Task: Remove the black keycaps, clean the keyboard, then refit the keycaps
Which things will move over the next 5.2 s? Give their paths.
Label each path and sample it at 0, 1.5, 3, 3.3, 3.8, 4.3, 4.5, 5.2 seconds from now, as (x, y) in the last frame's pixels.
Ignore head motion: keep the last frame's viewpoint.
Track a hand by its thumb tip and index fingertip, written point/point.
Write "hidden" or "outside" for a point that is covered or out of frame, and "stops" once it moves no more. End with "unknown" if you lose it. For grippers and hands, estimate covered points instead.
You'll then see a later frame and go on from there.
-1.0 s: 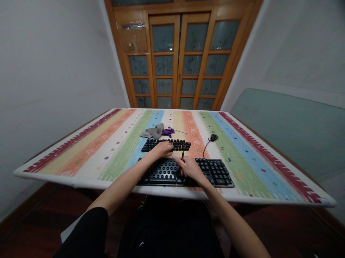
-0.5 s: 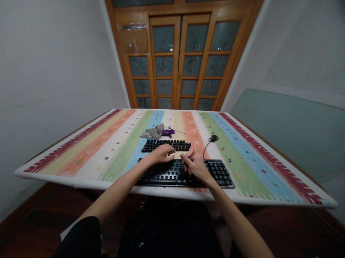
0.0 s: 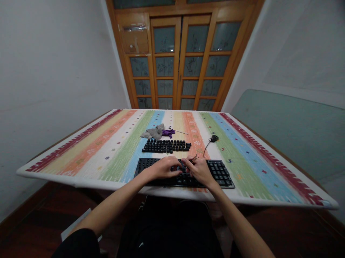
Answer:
black-handled keycap puller: (193, 158) (193, 167) (192, 167) (191, 168) (192, 167) (186, 159) (188, 155) (197, 158)
left hand: (181, 172)/(180, 171) (173, 153)/(173, 152) (174, 153)/(174, 153) (173, 153)/(173, 153) (174, 153)/(173, 153) (175, 172)/(174, 171) (175, 174)/(174, 173) (183, 168)/(181, 166)
right hand: (182, 159)/(186, 170) (182, 166)/(188, 177) (180, 167)/(185, 177) (180, 168)/(186, 178) (181, 166)/(188, 177) (175, 160)/(183, 172) (177, 155)/(184, 168) (185, 158)/(191, 170)

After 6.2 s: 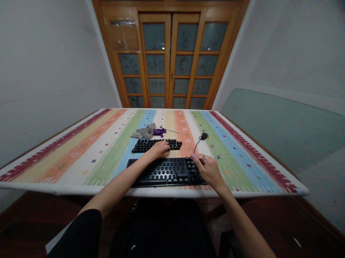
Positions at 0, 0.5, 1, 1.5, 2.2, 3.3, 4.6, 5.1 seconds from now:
black-handled keycap puller: (202, 158) (201, 158) (193, 163) (187, 175) hidden (184, 170) (178, 154) (178, 154)
wide black keycap: hidden hidden hidden hidden (181, 173) (178, 160) (176, 151) (176, 151)
left hand: (168, 152)/(167, 152) (168, 152)/(167, 153) (171, 155)/(171, 156) (179, 177)/(176, 177) (178, 176)/(177, 175) (176, 166)/(174, 165) (150, 153)/(151, 153) (150, 153)/(151, 152)
right hand: (193, 156)/(197, 168) (192, 156)/(197, 167) (189, 160)/(190, 168) (186, 176)/(186, 178) (189, 177)/(183, 173) (183, 167)/(182, 166) (179, 152)/(178, 152) (178, 152)/(176, 152)

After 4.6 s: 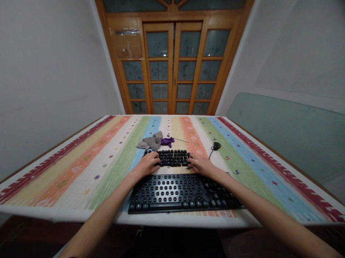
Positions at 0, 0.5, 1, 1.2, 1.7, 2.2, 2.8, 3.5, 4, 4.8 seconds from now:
black-handled keycap puller: (190, 168) (189, 168) (195, 166) (197, 166) (173, 181) (144, 193) (128, 213) (129, 210) (130, 210) (142, 177)
small black keycap: (132, 208) (132, 208) (132, 208) (132, 208) (132, 208) (132, 208) hidden hidden (130, 202) (137, 174)
left hand: (159, 166)/(159, 166) (159, 166)/(159, 165) (144, 170)/(145, 166) (138, 181)/(139, 176) (127, 191)/(136, 186) (128, 202)/(133, 201) (130, 210)/(134, 207) (130, 210)/(134, 206) (131, 209)/(133, 207) (137, 176)/(140, 173)
right hand: (190, 165)/(189, 165) (189, 165)/(187, 164) (193, 167)/(190, 168) (198, 168)/(191, 169) (167, 188)/(165, 189) (136, 195)/(135, 202) (135, 207)/(132, 205) (130, 212)/(135, 201) (131, 213)/(135, 200) (142, 179)/(144, 173)

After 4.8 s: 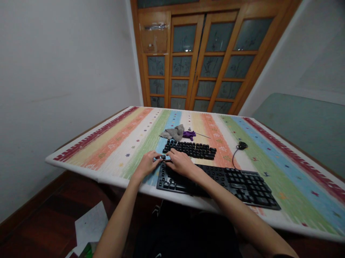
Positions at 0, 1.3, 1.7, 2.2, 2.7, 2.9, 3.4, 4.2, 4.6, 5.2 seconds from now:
black-handled keycap puller: (166, 161) (163, 193) (164, 191) (170, 159) (171, 159) (171, 160) (172, 160) (168, 193) (168, 191) (175, 160)
small black keycap: (166, 186) hidden (164, 180) (168, 156) stops
small black keycap: (172, 187) (172, 187) (172, 187) (172, 187) (172, 187) (172, 187) (172, 187) (169, 184) (168, 182) (174, 155)
right hand: (167, 162)/(168, 158) (161, 194)/(165, 182) (163, 192)/(165, 181) (169, 160)/(169, 156) (169, 157)/(170, 155) (170, 157)/(171, 156) (170, 160)/(170, 158) (171, 190)/(173, 184) (170, 193)/(172, 182) (176, 158)/(176, 156)

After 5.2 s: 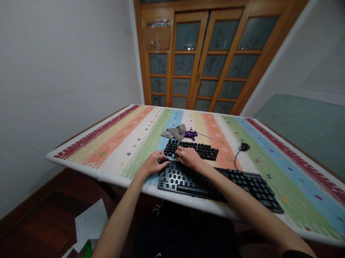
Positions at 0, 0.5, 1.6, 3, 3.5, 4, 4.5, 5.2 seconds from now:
black-handled keycap puller: (177, 160) (174, 159) (201, 198) (199, 174) (196, 161) (195, 161) (209, 162) (215, 201)
black spacebar keycap: (189, 190) (189, 190) (188, 191) (192, 167) (189, 159) (188, 157) (193, 159) (193, 159)
left hand: (168, 163)/(169, 161) (169, 163)/(169, 162) (184, 192)/(183, 188) (182, 165)/(182, 164) (181, 158)/(181, 156) (181, 157)/(180, 157) (181, 158)/(181, 156) (211, 198)/(211, 193)
right hand: (177, 158)/(177, 156) (175, 157)/(176, 156) (198, 193)/(200, 192) (199, 173)/(197, 168) (197, 161)/(194, 159) (195, 161)/(194, 158) (209, 161)/(206, 159) (212, 196)/(208, 191)

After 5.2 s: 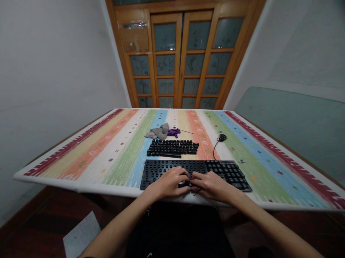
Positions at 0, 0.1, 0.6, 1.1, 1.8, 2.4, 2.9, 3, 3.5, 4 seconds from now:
black-handled keycap puller: (196, 191) (196, 191) (193, 193) (191, 193) (195, 182) (187, 157) (186, 158) (186, 157) (209, 153) (218, 171)
small black keycap: (189, 184) (189, 184) (189, 181) (179, 156) stops
left hand: (191, 189)/(191, 185) (192, 190)/(191, 185) (190, 190)/(190, 185) (175, 156)/(175, 156) (173, 157)/(174, 157) (173, 157)/(174, 157) (173, 157)/(174, 157) (173, 157)/(174, 157) (185, 168)/(185, 167) (194, 191)/(196, 185)
right hand: (193, 188)/(190, 184) (193, 189)/(190, 183) (191, 193)/(190, 181) (190, 193)/(192, 183) (193, 179)/(192, 173) (188, 157)/(187, 157) (186, 157)/(186, 156) (186, 156)/(186, 155) (201, 155)/(203, 164) (203, 175)/(207, 180)

